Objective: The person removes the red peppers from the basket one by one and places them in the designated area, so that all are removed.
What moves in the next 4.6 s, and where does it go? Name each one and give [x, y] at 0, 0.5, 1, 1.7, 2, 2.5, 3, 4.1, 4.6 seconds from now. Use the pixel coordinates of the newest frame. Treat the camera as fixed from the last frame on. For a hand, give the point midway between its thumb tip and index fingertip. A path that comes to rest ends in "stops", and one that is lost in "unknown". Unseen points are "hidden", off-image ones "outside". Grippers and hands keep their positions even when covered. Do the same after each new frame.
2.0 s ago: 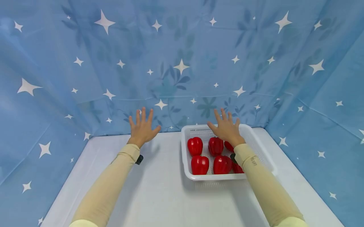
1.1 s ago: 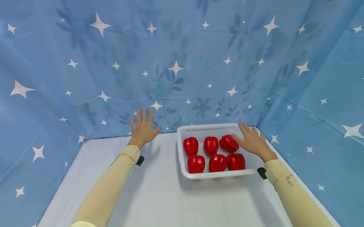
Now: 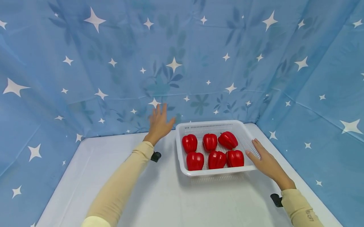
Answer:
red bell pepper: [190, 143] [190, 143] [190, 143] [195, 142] [196, 142] [198, 142] [199, 137] [181, 128] [172, 130]
left hand: [173, 110] [185, 114] [193, 126] [197, 137] [198, 138] [200, 137] [202, 130] [184, 122] [174, 124]

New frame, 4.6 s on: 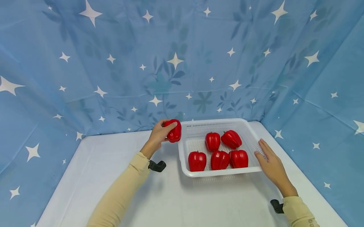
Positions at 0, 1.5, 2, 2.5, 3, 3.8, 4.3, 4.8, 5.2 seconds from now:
red bell pepper: [173, 131] [164, 144] stops
left hand: [175, 123] [167, 137] [167, 137] [164, 130] [168, 122] [183, 122] [193, 130] [203, 141] [208, 147]

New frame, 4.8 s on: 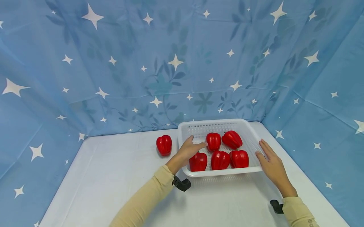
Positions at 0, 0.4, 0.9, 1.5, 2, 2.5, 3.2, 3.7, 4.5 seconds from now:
red bell pepper: [198, 162] [202, 162] [204, 162] [206, 162] [207, 161] [209, 158] [201, 153] [187, 150] [169, 155]
left hand: [204, 141] [209, 147] [215, 153] [214, 156] [214, 154] [214, 150] [205, 142] [191, 140] [172, 145]

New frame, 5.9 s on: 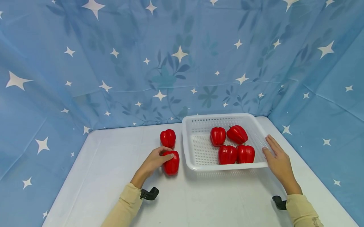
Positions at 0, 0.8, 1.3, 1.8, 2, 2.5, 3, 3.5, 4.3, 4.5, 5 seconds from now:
red bell pepper: [171, 163] [176, 164] [171, 154] stops
left hand: [175, 155] [177, 155] [172, 149] [173, 134] [176, 130] [184, 125] [191, 123] [198, 120] [208, 116] [212, 115] [218, 120]

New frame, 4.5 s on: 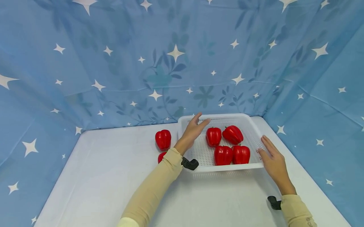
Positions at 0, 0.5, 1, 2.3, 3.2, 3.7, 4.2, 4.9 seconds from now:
red bell pepper: [213, 137] [213, 137] [213, 137] [214, 138] [213, 137] [213, 135] [212, 133] [201, 130]
left hand: [208, 116] [214, 121] [213, 126] [218, 136] [216, 134] [215, 131] [214, 128] [202, 125]

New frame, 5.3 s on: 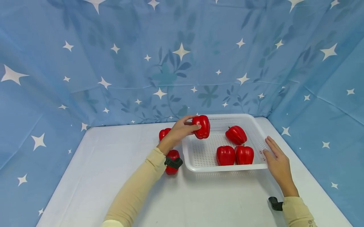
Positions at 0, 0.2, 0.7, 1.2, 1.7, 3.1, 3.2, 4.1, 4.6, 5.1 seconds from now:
red bell pepper: [201, 127] [197, 127] [182, 127] [168, 129] [155, 131] [150, 141] stops
left hand: [201, 122] [198, 121] [182, 122] [167, 123] [154, 126] [150, 137] [151, 137] [151, 132] [150, 120] [159, 112]

